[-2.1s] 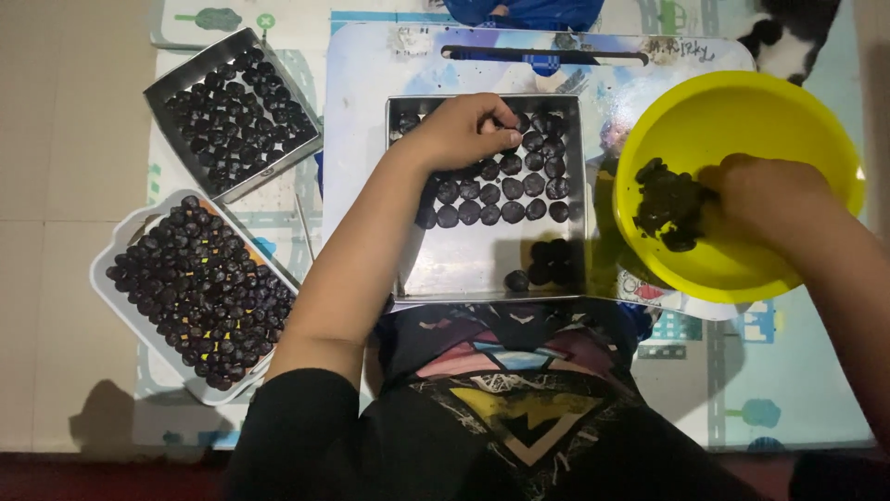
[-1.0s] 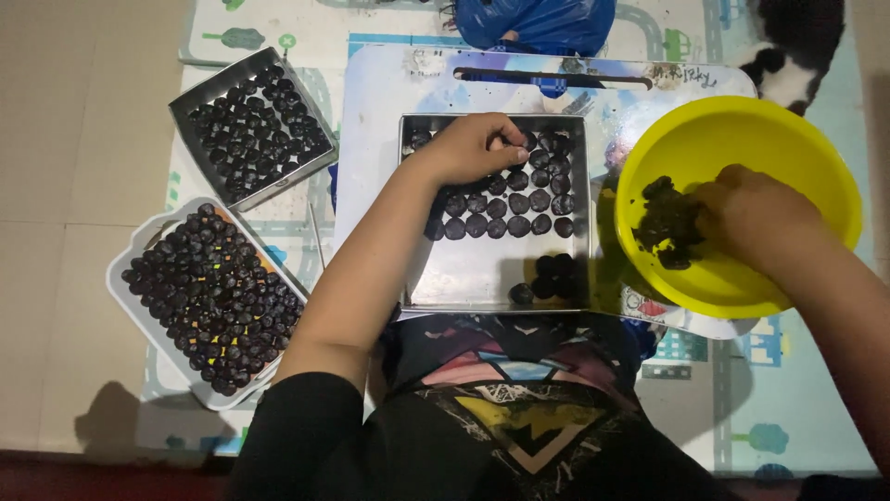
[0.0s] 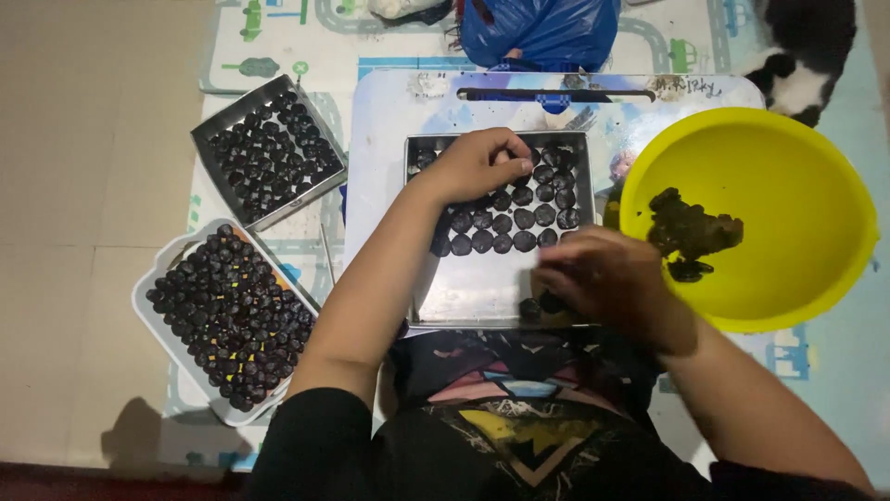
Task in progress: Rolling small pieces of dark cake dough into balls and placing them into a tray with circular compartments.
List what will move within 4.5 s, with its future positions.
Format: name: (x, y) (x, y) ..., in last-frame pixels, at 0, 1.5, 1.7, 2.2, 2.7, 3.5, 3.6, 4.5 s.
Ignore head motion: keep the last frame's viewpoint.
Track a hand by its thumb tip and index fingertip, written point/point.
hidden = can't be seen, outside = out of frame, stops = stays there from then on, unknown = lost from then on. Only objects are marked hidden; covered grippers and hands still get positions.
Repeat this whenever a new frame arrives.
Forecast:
left hand: (523, 166)/(523, 157) (535, 171)/(524, 195) (537, 179)/(530, 199) (531, 182)/(529, 187) (528, 187)/(537, 193) (530, 174)/(520, 187) (530, 174)/(533, 188) (531, 192)/(532, 196)
right hand: (545, 276)/(545, 259) (514, 188)/(517, 165) (521, 183)/(522, 160) (509, 190)/(517, 165) (518, 186)/(525, 166) (519, 183)/(523, 164) (524, 182)/(533, 165) (516, 192)/(525, 173)

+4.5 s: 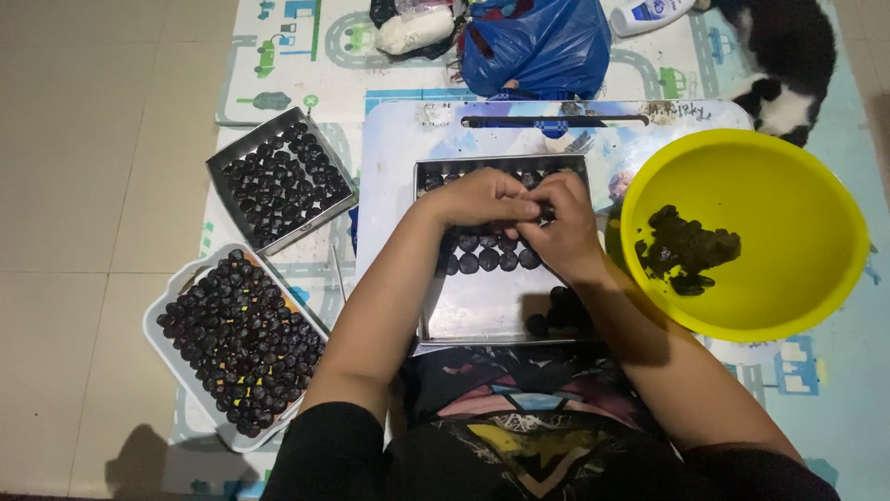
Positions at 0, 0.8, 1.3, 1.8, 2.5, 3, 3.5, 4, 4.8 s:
small dark dough ball: (545, 212) (544, 202) (545, 198) (517, 196) (484, 226) (487, 226) (491, 213) stops
left hand: (535, 211)/(535, 215) (533, 186)/(535, 187) (533, 200)/(536, 184) (503, 205)/(514, 183) (494, 253)/(495, 203) (497, 245)/(479, 239) (487, 230)/(485, 208) stops
right hand: (520, 212)/(528, 194) (522, 200)/(537, 176) (530, 204)/(543, 172) (521, 212)/(529, 177) (505, 224)/(495, 225) (497, 223)/(492, 217) (511, 216)/(507, 193) (504, 221)/(498, 199) (504, 221)/(498, 208)

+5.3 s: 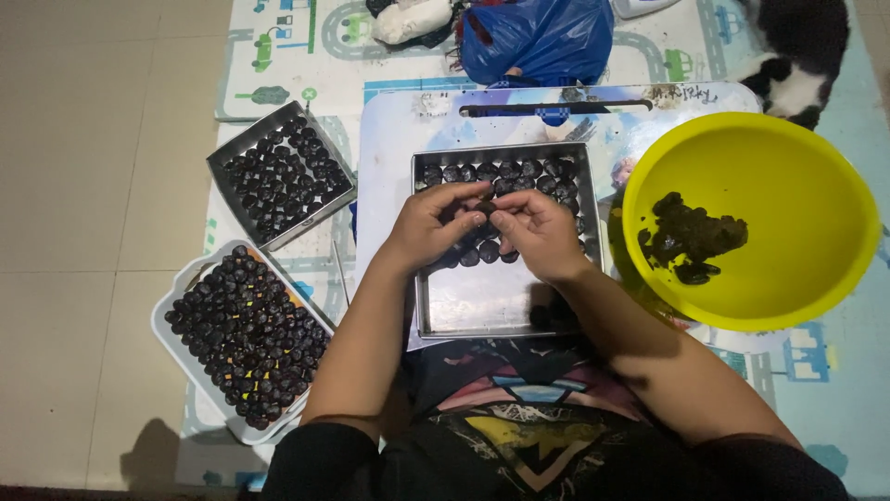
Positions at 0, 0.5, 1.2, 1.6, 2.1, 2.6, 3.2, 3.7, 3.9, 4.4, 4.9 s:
small dark dough ball: (485, 207) (485, 211) (487, 217) (486, 212) (444, 274) (441, 285) (430, 280) stops
left hand: (483, 216)/(484, 188) (479, 208)/(481, 202) (485, 213)/(485, 209) (478, 208)/(488, 199) (429, 191)/(453, 158) (431, 188)/(459, 163) (440, 194)/(462, 170) (443, 196)/(465, 173) (442, 194)/(464, 173) (441, 199)/(467, 177) (445, 199)/(469, 179)
right hand: (498, 219)/(496, 205) (494, 217)/(491, 205) (494, 223)/(492, 210) (490, 227)/(495, 195) (444, 278)/(442, 270) (448, 298)/(443, 276) (445, 297)/(442, 285) (443, 289)/(443, 272) (523, 274)/(521, 257) (709, 250)/(707, 210) (712, 253)/(724, 235)

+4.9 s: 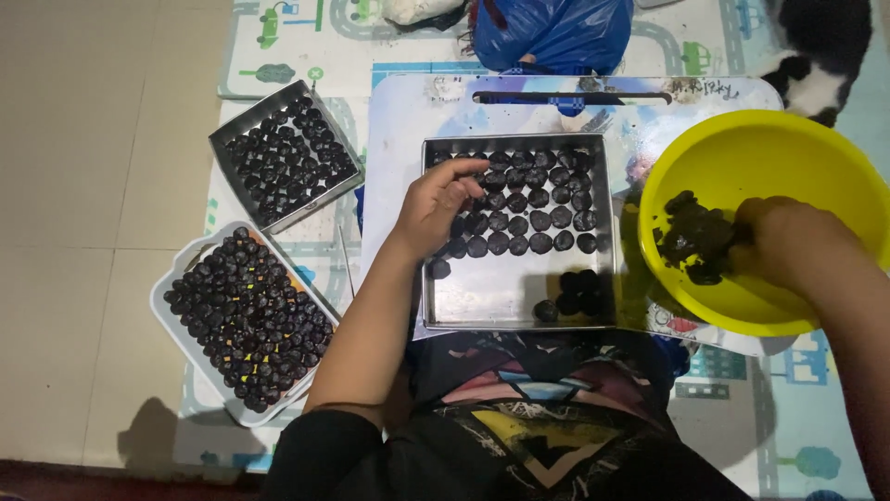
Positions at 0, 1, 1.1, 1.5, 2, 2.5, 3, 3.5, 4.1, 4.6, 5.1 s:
small dark dough lump: hidden (791, 214) (795, 214) (752, 222) (743, 230) (753, 232) (779, 220) (764, 219) (747, 217) (737, 227) (728, 238)
right hand: (728, 252)/(741, 234) (749, 223)/(759, 211) (754, 222)/(758, 207) (728, 231)/(734, 225) (721, 243)/(722, 230) (732, 245)/(733, 224) (756, 227)/(765, 228) (720, 223)/(739, 235) (721, 226)/(727, 193) (730, 218)/(743, 245) (707, 243)/(697, 219)

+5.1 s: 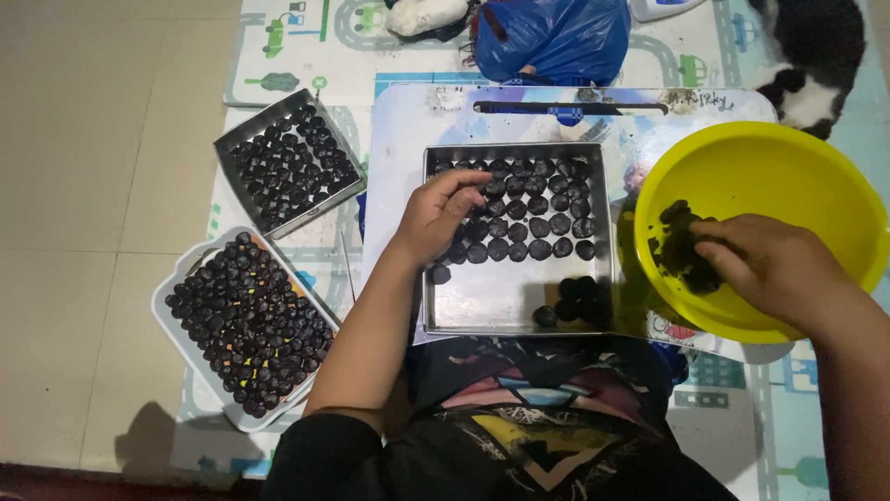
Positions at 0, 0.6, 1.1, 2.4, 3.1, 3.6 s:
small dark dough lump: (726, 246) (754, 228) (750, 242) hidden hidden hidden
left hand: (469, 191)/(488, 176) (469, 191)/(487, 176) (470, 191)/(487, 176) (475, 196)/(490, 178) (517, 173)/(550, 156) (755, 355)/(766, 375)
right hand: (705, 252)/(695, 228) (762, 240)/(762, 214) (774, 235)/(778, 229) (809, 220)/(805, 211) (514, 199)/(519, 164) (427, 216)/(390, 247)

